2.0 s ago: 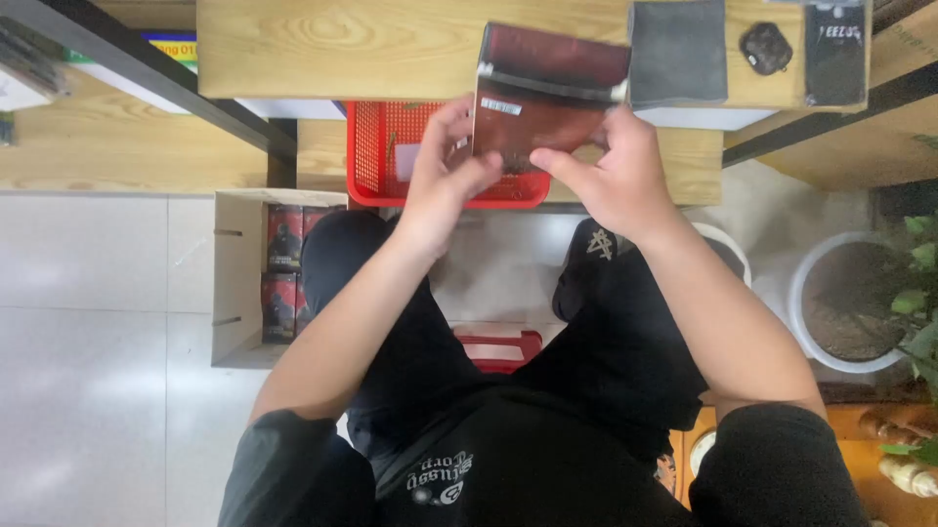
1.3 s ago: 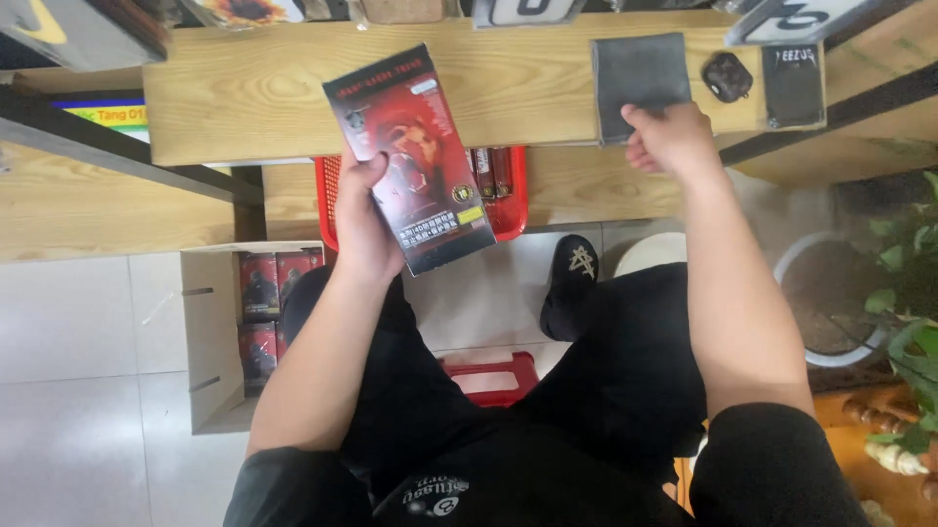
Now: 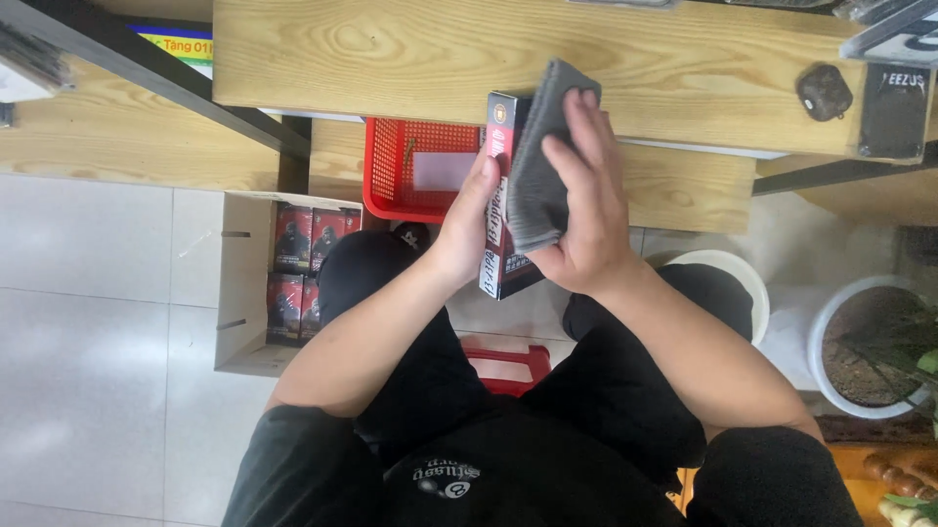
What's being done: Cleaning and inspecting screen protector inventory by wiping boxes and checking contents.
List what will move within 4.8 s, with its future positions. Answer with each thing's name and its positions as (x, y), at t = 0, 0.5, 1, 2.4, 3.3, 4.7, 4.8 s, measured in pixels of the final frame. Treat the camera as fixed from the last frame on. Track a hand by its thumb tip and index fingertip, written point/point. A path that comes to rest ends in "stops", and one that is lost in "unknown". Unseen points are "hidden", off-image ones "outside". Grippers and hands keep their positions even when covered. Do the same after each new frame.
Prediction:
red and black screen protector box: (507, 195) (519, 183) (529, 177) (499, 164) (437, 137) (489, 166) (515, 203)
gray cleaning cloth: (548, 154) (527, 190) (527, 216) (514, 208) (476, 255) (505, 212) (522, 184)
left hand: (495, 158)/(537, 118) (469, 142)/(534, 137) (473, 142)/(545, 152) (448, 121)/(515, 121) (374, 94)/(430, 85) (458, 153)/(500, 123) (493, 159)/(506, 114)
right hand: (519, 216)/(546, 142) (482, 280)/(461, 201) (486, 305)/(468, 228) (475, 282)/(464, 206) (446, 331)/(420, 269) (481, 282)/(472, 207) (509, 260)/(510, 170)

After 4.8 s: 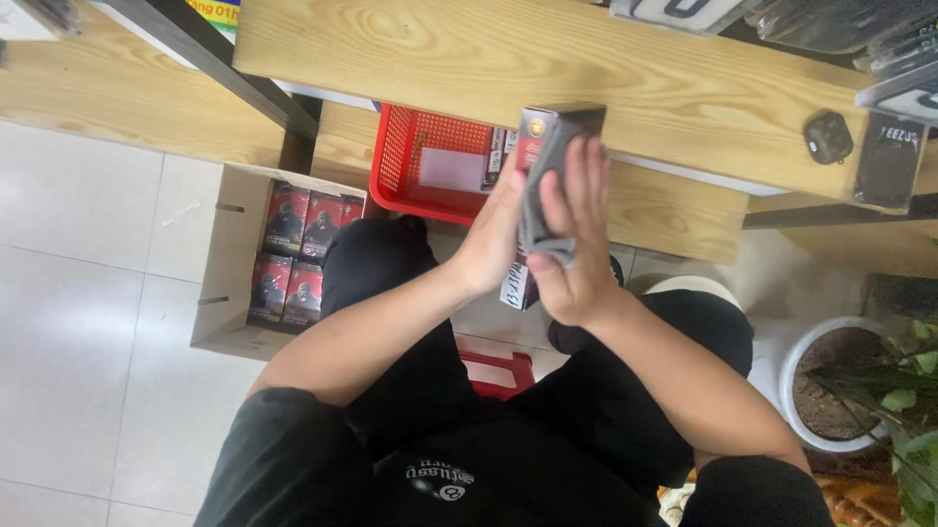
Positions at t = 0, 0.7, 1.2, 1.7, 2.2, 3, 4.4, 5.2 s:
red and black screen protector box: (542, 205) (537, 172) (530, 174) (503, 139) (548, 179) (457, 104) (484, 117) (447, 100)
gray cleaning cloth: (551, 187) (642, 155) (582, 184) (560, 192) (607, 166) (544, 193) (587, 207) (532, 228)
left hand: (531, 158)/(542, 116) (498, 143)/(530, 123) (497, 144)/(507, 91) (473, 120)/(486, 92) (503, 157)/(489, 90) (395, 97)/(425, 63) (419, 104)/(463, 98) (398, 85)/(440, 80)
right hand: (531, 260)/(545, 171) (709, 168)/(652, 126) (571, 257)/(588, 163) (553, 260)/(553, 172) (586, 229)/(612, 137) (532, 240)/(535, 176) (621, 201)/(589, 149) (525, 294)/(517, 220)

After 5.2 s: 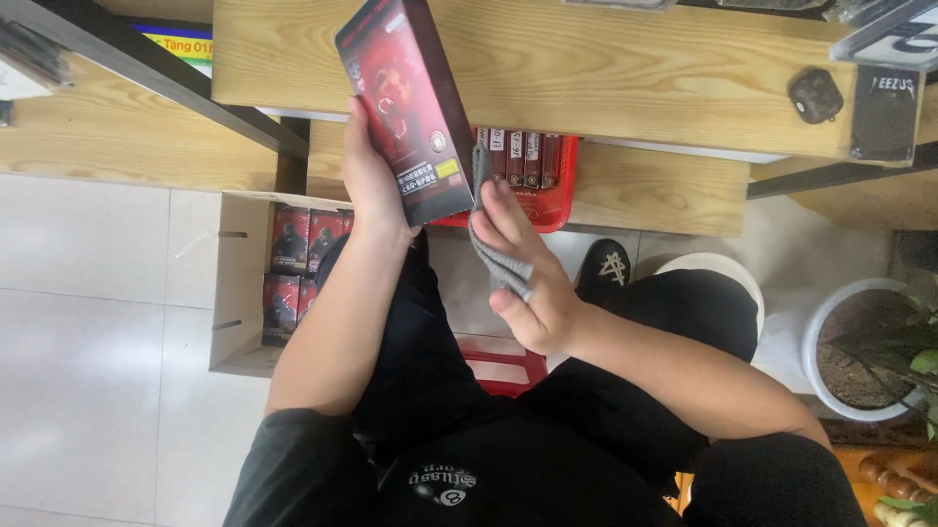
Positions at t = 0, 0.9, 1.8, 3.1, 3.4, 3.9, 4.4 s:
red and black screen protector box: (407, 110) (569, 219) (518, 226) (437, 141) (508, 214) (427, 131) (482, 176)
gray cleaning cloth: (494, 227) (636, 114) (560, 172) (458, 246) (534, 175) (464, 243) (513, 188)
left hand: (355, 102)/(398, 91) (521, 197)/(558, 157) (515, 183)/(546, 147) (407, 123)/(390, 86) (506, 179)/(471, 118) (399, 112)/(366, 82) (489, 163)/(422, 109)
right hand: (495, 293)/(479, 221) (668, 138)/(646, 74) (526, 259)/(521, 166) (469, 325)/(437, 255) (536, 247)/(514, 158) (467, 324)/(448, 247) (507, 253)/(511, 170)

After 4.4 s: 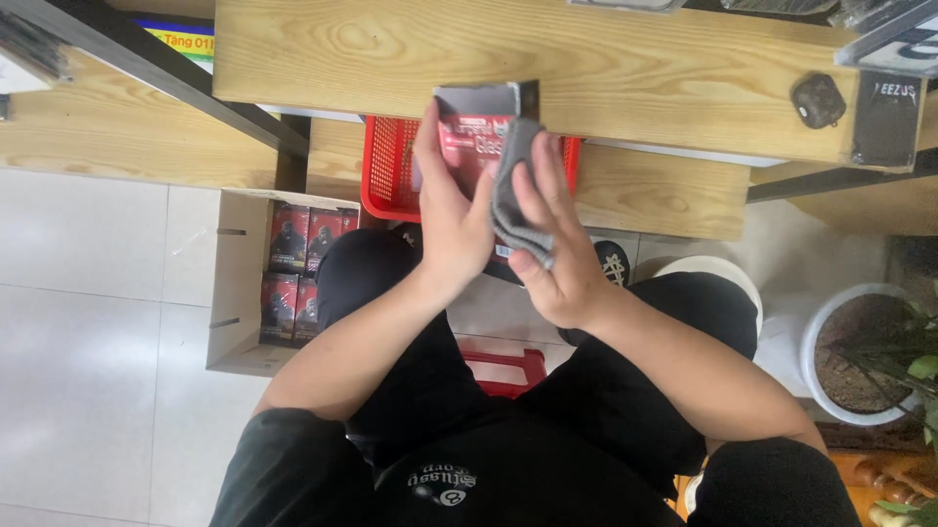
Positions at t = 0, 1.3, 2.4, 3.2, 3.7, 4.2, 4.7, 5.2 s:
red and black screen protector box: (488, 176) (422, 122) (430, 127) (427, 124) (541, 234) (536, 181) (557, 173) (502, 96)
gray cleaning cloth: (520, 187) (503, 230) (513, 201) (537, 192) (583, 164) (629, 147) (610, 98) (508, 213)
left hand: (496, 162)/(428, 107) (393, 103)/(413, 87) (386, 122)/(392, 105) (381, 98)/(435, 73) (529, 199)/(554, 152) (501, 146)/(541, 114) (546, 126)/(569, 90) (434, 63)/(514, 67)
right hand: (513, 254)/(519, 170) (503, 293)/(494, 222) (512, 250)/(525, 181) (571, 269)/(519, 189) (533, 240)/(548, 146) (690, 125)/(647, 111) (548, 201)/(562, 94) (471, 297)/(447, 239)

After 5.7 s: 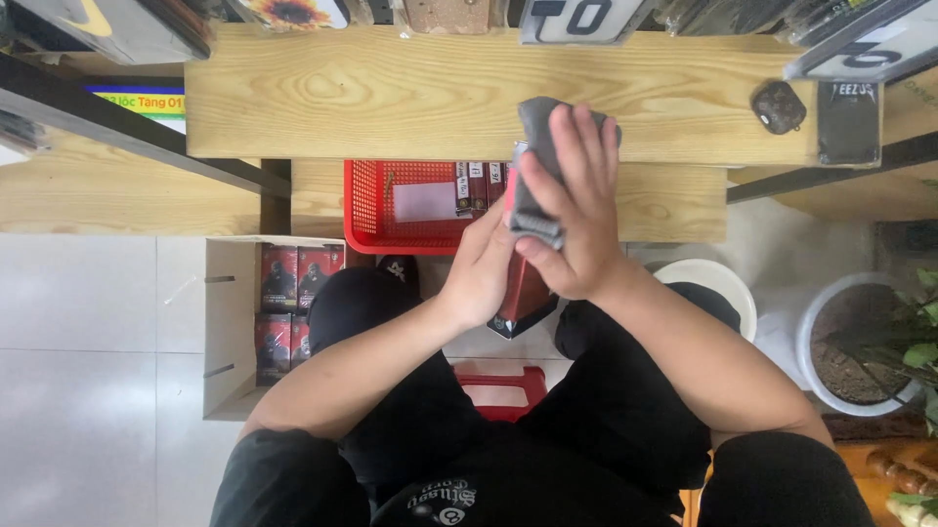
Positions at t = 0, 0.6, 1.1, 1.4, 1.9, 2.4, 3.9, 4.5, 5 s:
red and black screen protector box: (528, 246) (458, 150) (517, 214) (535, 238) (521, 216) (513, 226) (487, 187) (497, 217) (537, 237)
gray cleaning cloth: (560, 164) (483, 240) (528, 182) (551, 155) (577, 136) (546, 159) (498, 216) (508, 177) (576, 150)
left hand: (512, 206)/(555, 199) (406, 133)/(461, 117) (487, 191)/(528, 199) (521, 206)/(554, 202) (491, 195)/(532, 172) (496, 178)/(520, 137) (444, 171)/(488, 178) (485, 189)/(517, 190) (529, 220)/(536, 177)
right hand: (514, 244)/(519, 153) (444, 326)/(429, 261) (486, 257)/(483, 183) (549, 193)/(558, 114) (581, 164)/(595, 94) (528, 247)/(537, 133) (464, 295)/(450, 223) (510, 227)/(507, 157) (616, 117)/(569, 86)

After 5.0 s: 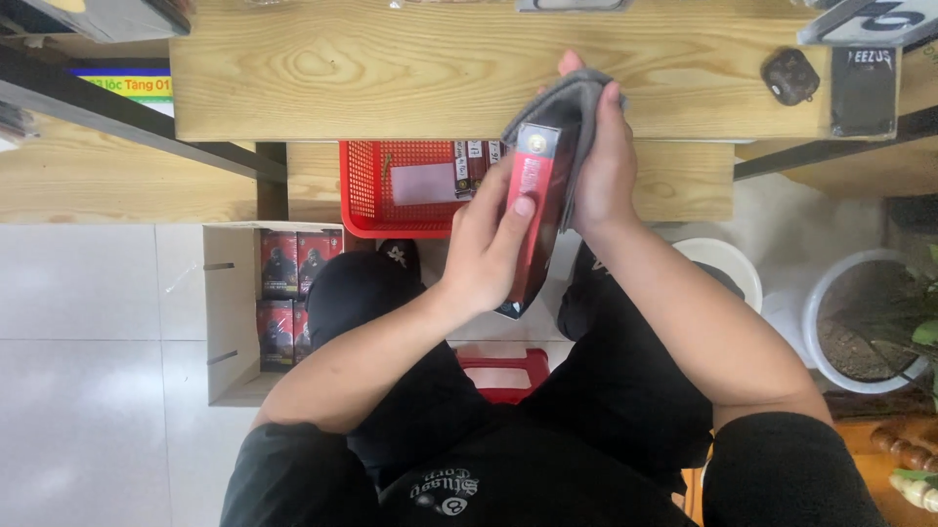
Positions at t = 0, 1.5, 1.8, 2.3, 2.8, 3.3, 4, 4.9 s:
red and black screen protector box: (533, 217) (431, 142) (490, 185) (503, 193) (495, 185) (509, 198) (537, 195) (541, 230)
gray cleaning cloth: (575, 124) (547, 207) (626, 157) (626, 157) (574, 189) (561, 198) (601, 162) (598, 174)
left hand: (525, 198)/(532, 153) (493, 179)/(461, 136) (556, 187)/(515, 179) (535, 205)/(529, 189) (537, 213)/(527, 192) (542, 211)/(532, 162) (554, 235)/(528, 116) (528, 266)/(560, 179)
right hand: (616, 87)/(567, 55) (594, 165)/(534, 144) (705, 125)/(629, 91) (709, 123)/(616, 87) (632, 145)/(566, 120) (616, 153)/(561, 132) (635, 114)/(593, 113) (631, 291)/(574, 192)

